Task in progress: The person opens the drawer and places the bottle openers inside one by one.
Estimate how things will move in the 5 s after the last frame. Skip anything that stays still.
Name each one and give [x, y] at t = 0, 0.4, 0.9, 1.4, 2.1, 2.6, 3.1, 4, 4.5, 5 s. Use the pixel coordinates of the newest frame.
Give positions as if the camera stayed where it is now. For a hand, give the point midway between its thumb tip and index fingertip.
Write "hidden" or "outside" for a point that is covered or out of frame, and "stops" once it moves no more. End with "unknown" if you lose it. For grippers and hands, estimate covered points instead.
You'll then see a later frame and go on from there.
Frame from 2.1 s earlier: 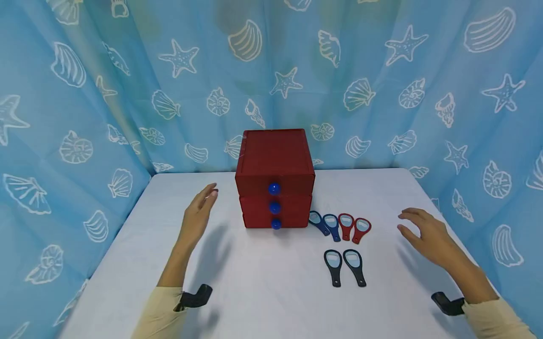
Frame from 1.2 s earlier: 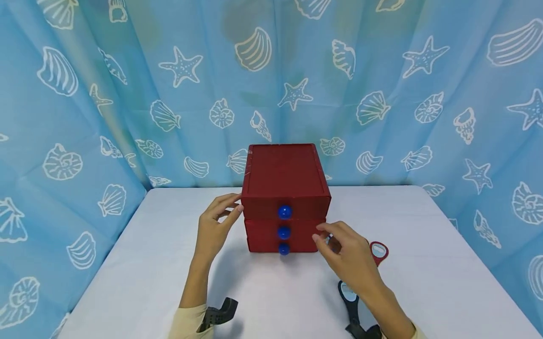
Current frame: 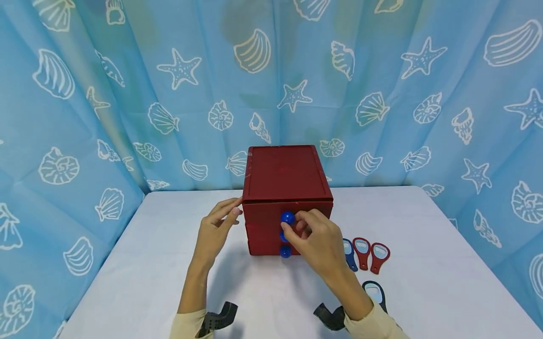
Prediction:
red drawer with blue knob: [288, 213] [288, 218] [289, 222] [288, 225] stops
black bottle opener: [375, 298] [375, 298] [375, 298] [375, 298] [375, 298] [375, 298] [375, 298] [381, 298] [392, 288] [391, 281]
right hand: [292, 225] [293, 233] [293, 241] [293, 248] [297, 262] [369, 287] [385, 305] [397, 311] [406, 302] [406, 295]

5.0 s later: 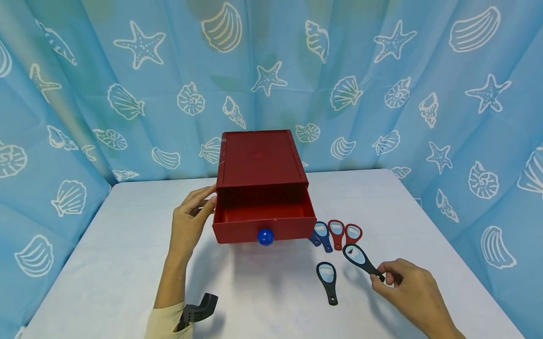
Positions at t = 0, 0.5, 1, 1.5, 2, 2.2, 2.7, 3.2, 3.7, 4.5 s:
black bottle opener: [362, 261] [364, 254] [364, 247] [364, 242] [363, 237] [363, 234] [360, 229] [360, 224] [356, 219] [349, 214]
right hand: [375, 272] [379, 267] [380, 260] [380, 255] [379, 251] [379, 249] [376, 243] [377, 239] [374, 235] [365, 229]

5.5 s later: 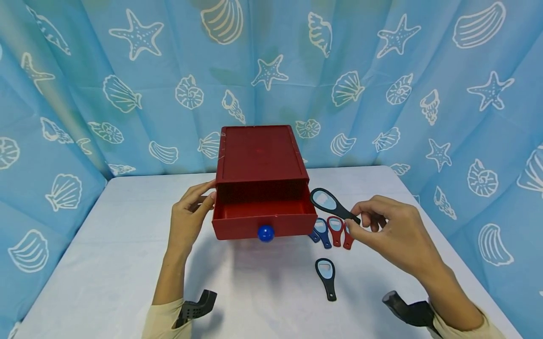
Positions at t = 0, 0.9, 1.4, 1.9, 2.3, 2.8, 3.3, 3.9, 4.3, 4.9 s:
black bottle opener: [333, 205] [308, 198] [297, 196] [288, 194] [278, 210] stops
right hand: [352, 219] [328, 212] [317, 209] [309, 207] [303, 204] [314, 210] [329, 235] [335, 277] [334, 288] [336, 287]

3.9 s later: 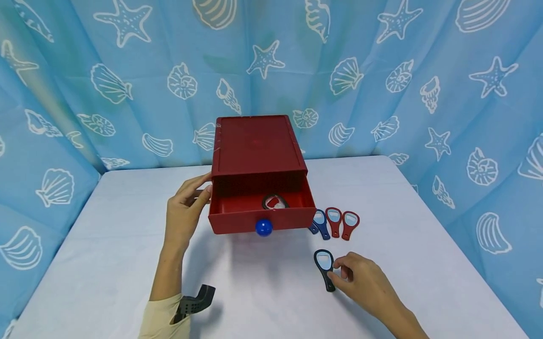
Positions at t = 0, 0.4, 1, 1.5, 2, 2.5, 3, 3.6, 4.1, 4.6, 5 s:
black bottle opener: [325, 268] [325, 268] [323, 266] [328, 264] [335, 254] [342, 245] [346, 239] [348, 230] [351, 225] [351, 218] [354, 212]
right hand: [333, 269] [333, 280] [335, 279] [342, 274] [348, 264] [356, 256] [358, 249] [362, 243] [366, 238] [365, 232] [370, 225]

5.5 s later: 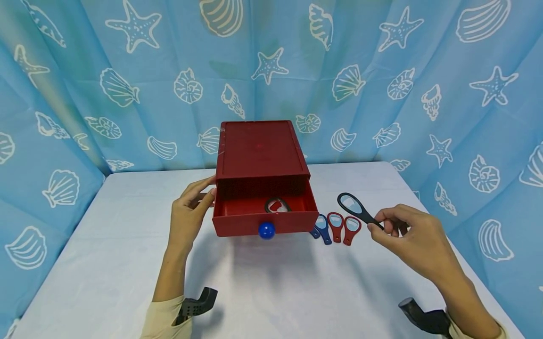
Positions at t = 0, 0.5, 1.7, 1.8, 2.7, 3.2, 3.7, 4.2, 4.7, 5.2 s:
black bottle opener: [358, 210] [355, 207] [325, 198] [322, 197] [294, 189] [288, 187] [269, 206] stops
right hand: [372, 224] [370, 221] [343, 211] [340, 210] [315, 203] [307, 199] [313, 205] [324, 204] [321, 210] [320, 201]

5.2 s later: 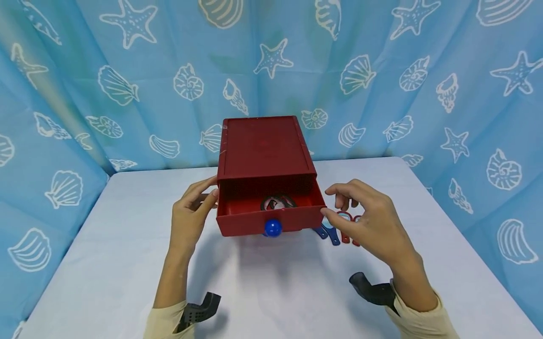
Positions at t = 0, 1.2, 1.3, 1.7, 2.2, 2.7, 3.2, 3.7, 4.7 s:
red drawer with blue knob: [271, 208] [269, 201] [268, 200] [269, 196] [268, 193] stops
right hand: [327, 203] [323, 189] [322, 187] [321, 183] [319, 178] [318, 175] [299, 199] [276, 220] [273, 230]

